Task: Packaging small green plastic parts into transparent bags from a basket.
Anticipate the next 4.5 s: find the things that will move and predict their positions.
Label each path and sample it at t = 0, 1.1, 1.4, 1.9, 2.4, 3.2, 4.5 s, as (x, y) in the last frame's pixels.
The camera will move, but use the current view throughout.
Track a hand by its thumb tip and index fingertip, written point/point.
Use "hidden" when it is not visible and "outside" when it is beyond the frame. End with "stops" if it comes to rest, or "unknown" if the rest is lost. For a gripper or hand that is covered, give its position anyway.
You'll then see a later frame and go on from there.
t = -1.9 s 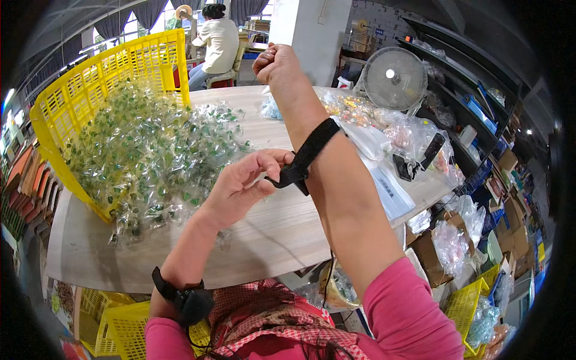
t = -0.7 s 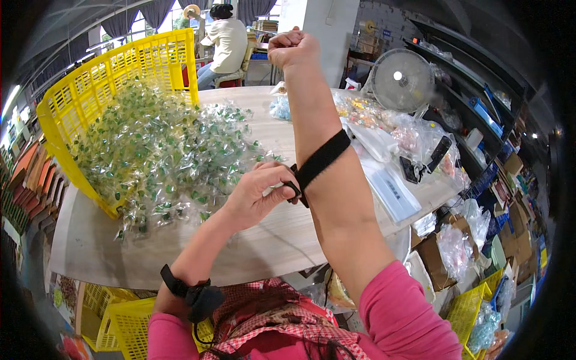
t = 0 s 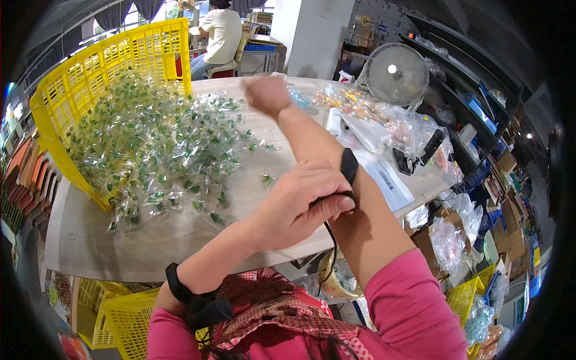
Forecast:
left hand: (346, 194)/(338, 199) (340, 155)/(328, 144) (343, 172)/(331, 161) (350, 163)/(341, 156) (350, 165)/(345, 161) (298, 72)/(303, 77) (139, 79)/(143, 77)
right hand: (249, 89)/(251, 88) (272, 56)/(267, 53) (294, 69)/(292, 64) (268, 68)/(265, 68) (238, 82)/(232, 85) (219, 110)/(217, 106) (171, 247)/(153, 241)

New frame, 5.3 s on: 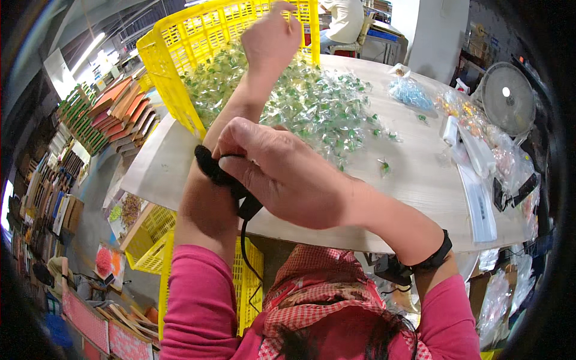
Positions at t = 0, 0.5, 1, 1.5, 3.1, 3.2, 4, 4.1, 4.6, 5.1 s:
left hand: (289, 21)/(291, 12) (295, 67)/(293, 66) (288, 54)/(289, 55) (287, 46)/(287, 44) (285, 41)/(286, 40) (289, 41)/(290, 40) outside outside (319, 15)/(320, 14) (326, 22)/(327, 25)
right hand: (228, 166)/(230, 156) (277, 156)/(267, 163) (284, 168)/(276, 160) (257, 177)/(269, 173) (279, 183)/(255, 168) (277, 179)/(255, 158) (314, 160)/(306, 152) (310, 163)/(301, 155) (293, 164)/(290, 166) (300, 171)/(287, 171)

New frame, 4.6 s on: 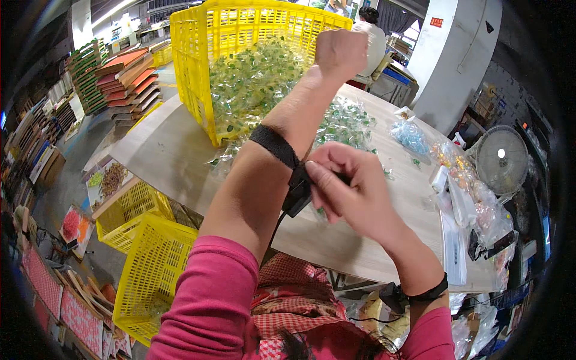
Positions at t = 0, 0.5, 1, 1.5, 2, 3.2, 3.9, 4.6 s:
left hand: (357, 47)/(358, 46) (361, 55)/(361, 57) (365, 65)/(364, 67) (371, 84)/(372, 84) (372, 84)/(372, 86) (489, 90)/(491, 87) (476, 324)/(482, 328) (463, 343)/(468, 346)
right hand: (315, 173)/(310, 174) (320, 180)/(304, 178) (324, 195)/(301, 170) (319, 170)/(311, 165) (313, 209)/(303, 202) (320, 181)/(312, 168) (297, 213)/(293, 202) (323, 222)/(309, 215)

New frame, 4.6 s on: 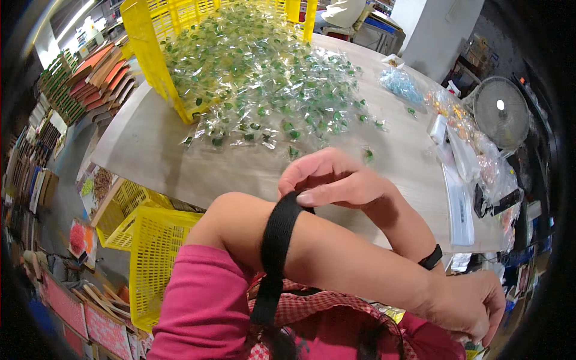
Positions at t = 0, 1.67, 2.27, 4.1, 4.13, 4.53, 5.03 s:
left hand: (471, 338)/(475, 342) (402, 289)/(413, 290) (424, 138)/(438, 134) (394, 41)/(394, 44) (396, 46)/(396, 49) (383, 67)/(384, 68) (361, 52)/(362, 54)
right hand: (303, 199)/(286, 191) (321, 238)/(323, 235) (423, 192)/(409, 182) (274, 171)/(274, 162) (275, 168)/(275, 159) (274, 169)/(276, 146) (272, 166)/(265, 149)

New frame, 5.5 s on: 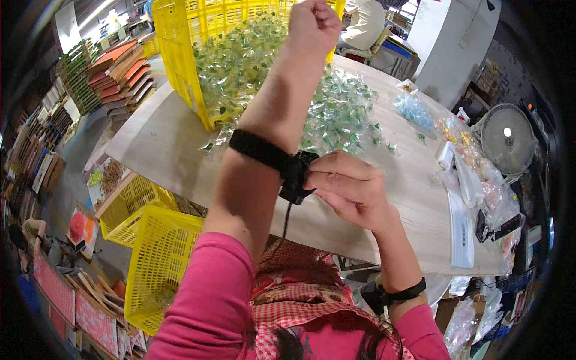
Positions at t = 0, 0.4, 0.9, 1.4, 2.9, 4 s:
left hand: outside outside (387, 53)/(391, 52) (287, 10)/(281, 22) outside (430, 239)/(422, 218)
right hand: (318, 192)/(308, 182) (324, 187)/(319, 177) (275, 178)/(265, 155) (309, 218)/(302, 151) (305, 181)/(312, 162) (387, 75)/(384, 68)

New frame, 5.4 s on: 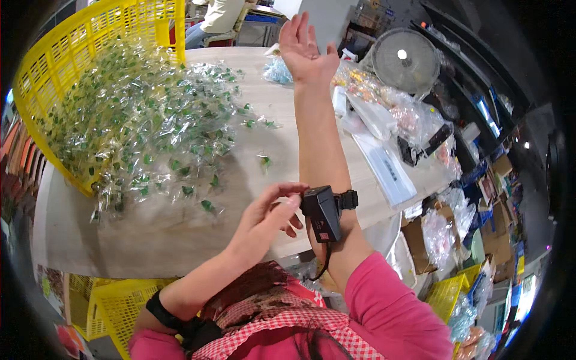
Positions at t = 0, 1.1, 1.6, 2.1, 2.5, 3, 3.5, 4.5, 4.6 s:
pile of green plastic parts in clear bags: (146, 128) (146, 128) (146, 128) (146, 128) (141, 115) (156, 123) (158, 132) (162, 126) (161, 125)
left hand: (303, 206)/(304, 190) (307, 232)/(308, 198) (287, 185)/(298, 166) (218, 136)/(214, 102) (239, 149)/(230, 123) (236, 177)/(242, 146) (247, 187)/(244, 156) (246, 197)/(244, 191) (246, 197)/(243, 191)
right hand: (331, 40)/(313, 24) (174, 44)/(177, 20) (286, 66)/(273, 47) (277, 82)/(284, 74) (232, 133)/(238, 112) (256, 158)/(262, 135) (292, 177)/(291, 156) (282, 135)/(280, 131) (277, 138)/(275, 134)

